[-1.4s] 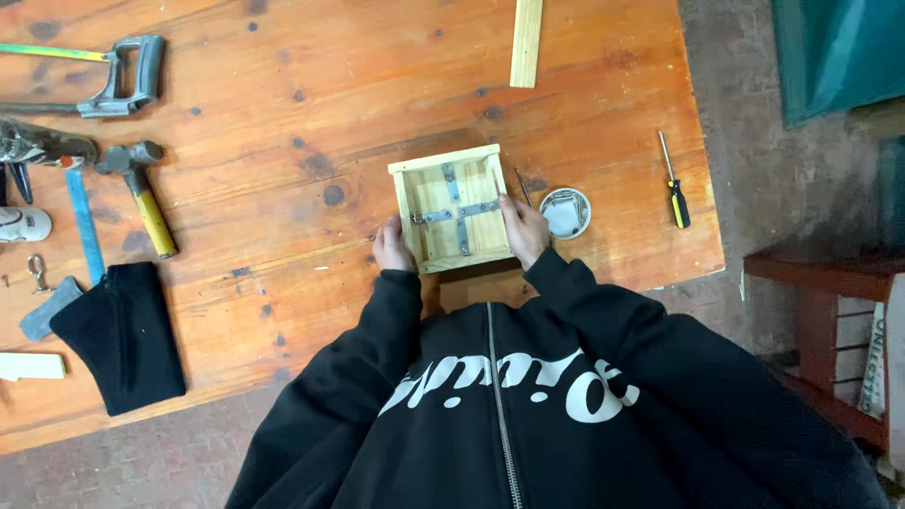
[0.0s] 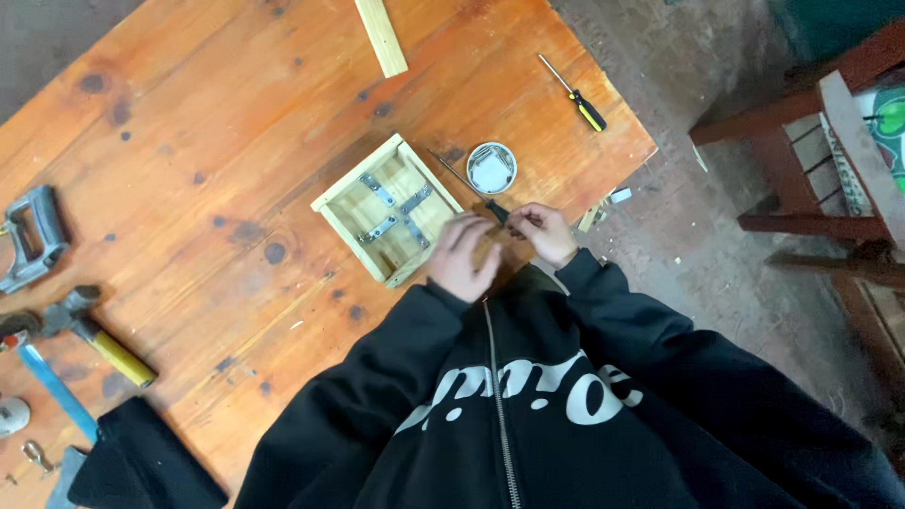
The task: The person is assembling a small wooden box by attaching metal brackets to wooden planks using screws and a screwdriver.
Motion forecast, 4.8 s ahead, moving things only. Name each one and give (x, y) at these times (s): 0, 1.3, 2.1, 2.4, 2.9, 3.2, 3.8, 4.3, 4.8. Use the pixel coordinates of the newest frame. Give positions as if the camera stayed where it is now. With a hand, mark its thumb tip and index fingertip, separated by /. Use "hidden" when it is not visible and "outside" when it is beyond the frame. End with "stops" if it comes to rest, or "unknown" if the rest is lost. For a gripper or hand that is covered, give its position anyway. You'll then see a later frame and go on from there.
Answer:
small wooden box with metal brackets: (387, 211) (387, 211) (387, 211) (387, 211) (387, 211) (387, 211) (387, 211) (396, 214) (426, 243)
long screwdriver with black and green handle: (481, 198) (478, 185) (476, 191) (482, 200) (470, 166) (453, 170) (452, 154) (463, 177) (463, 203)
left hand: (500, 244)/(494, 225) (531, 202)/(512, 185) (512, 216)/(492, 202) (517, 219)/(488, 207) (498, 194)/(478, 176) (492, 195)/(470, 173) (367, 220)/(366, 203) (349, 194)/(351, 170) (385, 222)/(383, 204)
right hand: (512, 216)/(510, 217) (503, 156)/(498, 149) (497, 185)/(494, 186) (497, 185)/(492, 188) (521, 151)/(495, 169) (490, 188)/(471, 176) (475, 175)/(467, 158) (493, 194)/(483, 178) (478, 205)/(476, 183)

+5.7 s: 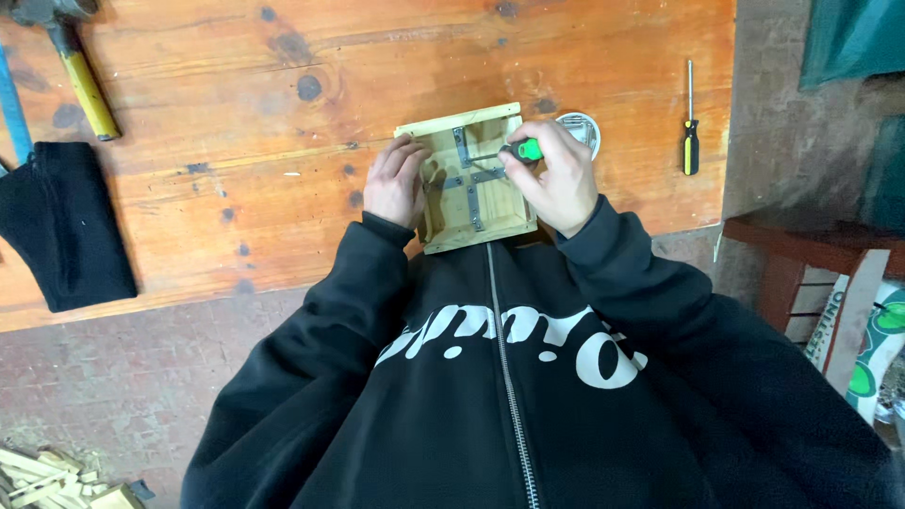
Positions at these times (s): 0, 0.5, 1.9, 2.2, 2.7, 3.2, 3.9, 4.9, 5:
long screwdriver with black and green handle: (506, 153) (506, 149) (485, 150) (484, 143) (482, 144) (491, 142) (489, 140) (504, 127) (505, 124)
left hand: (418, 165)/(430, 153) (419, 167)/(428, 158) (484, 155)/(494, 134) (486, 161)/(483, 133) (495, 161)/(487, 140) (496, 161)/(490, 141) (489, 149)/(468, 144) (492, 148)/(481, 147) (495, 142)/(481, 142)
right hand: (504, 149)/(513, 137) (503, 146)/(514, 136) (484, 156)/(470, 127) (491, 151)/(486, 121) (485, 150)/(480, 137) (491, 142)/(486, 124) (491, 138)/(494, 118) (503, 142)/(511, 116) (496, 141)/(507, 120)

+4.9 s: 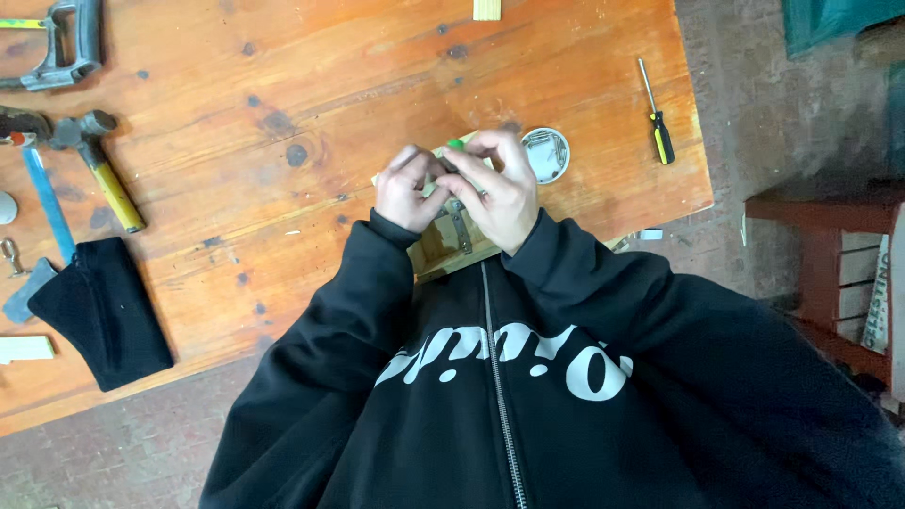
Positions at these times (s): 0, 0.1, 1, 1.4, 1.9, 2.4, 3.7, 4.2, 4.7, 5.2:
long screwdriver with black and green handle: (450, 157) (450, 154) (560, 112) (585, 134) (565, 154) (515, 186) (506, 185) (533, 131) (459, 165) (451, 166)
left hand: (450, 177)/(440, 178) (450, 171)/(436, 174) (435, 198)/(439, 189) (440, 193)/(440, 186) (458, 183)/(447, 188) (510, 188)/(509, 186) (446, 180)/(445, 174) (378, 182)/(365, 171) (392, 189)/(371, 175) (390, 189)/(369, 172)
right hand: (444, 171)/(443, 147) (440, 171)/(444, 151) (560, 115)/(570, 85) (583, 134)/(598, 116) (559, 163)/(588, 157) (525, 216)/(536, 202) (516, 212)/(525, 203) (549, 145)/(564, 120) (458, 163)/(462, 152) (443, 169)/(450, 154)

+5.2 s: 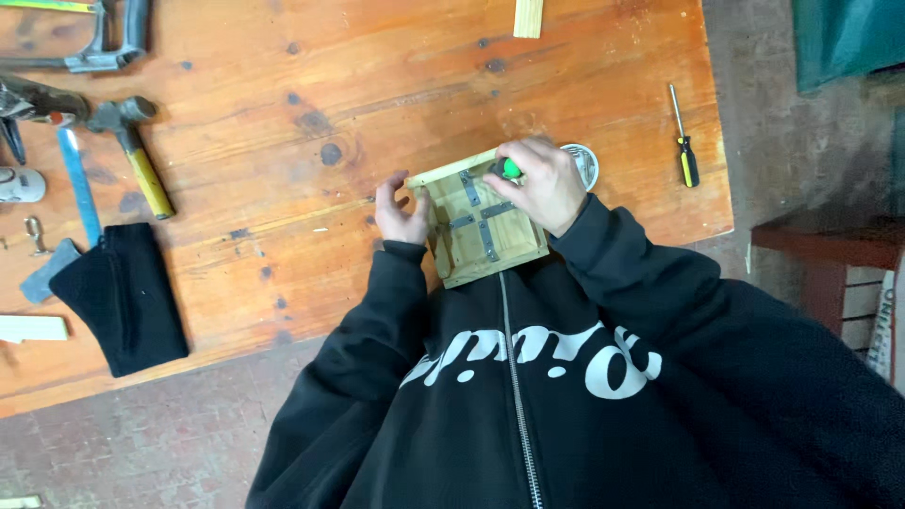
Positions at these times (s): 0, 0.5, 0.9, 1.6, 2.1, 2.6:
long screwdriver with black and green handle: (498, 171) (496, 172) (478, 182) (483, 171) (473, 183) (481, 177)
left hand: (424, 191)/(405, 173) (433, 205)/(432, 188) (441, 201)/(441, 189) (444, 193)/(438, 173) (492, 182)/(478, 169) (480, 187)/(481, 162)
right hand: (489, 174)/(499, 160) (479, 172)/(500, 159) (470, 183)/(471, 178) (479, 174)/(461, 148) (468, 186)/(461, 172) (482, 178)/(470, 161)

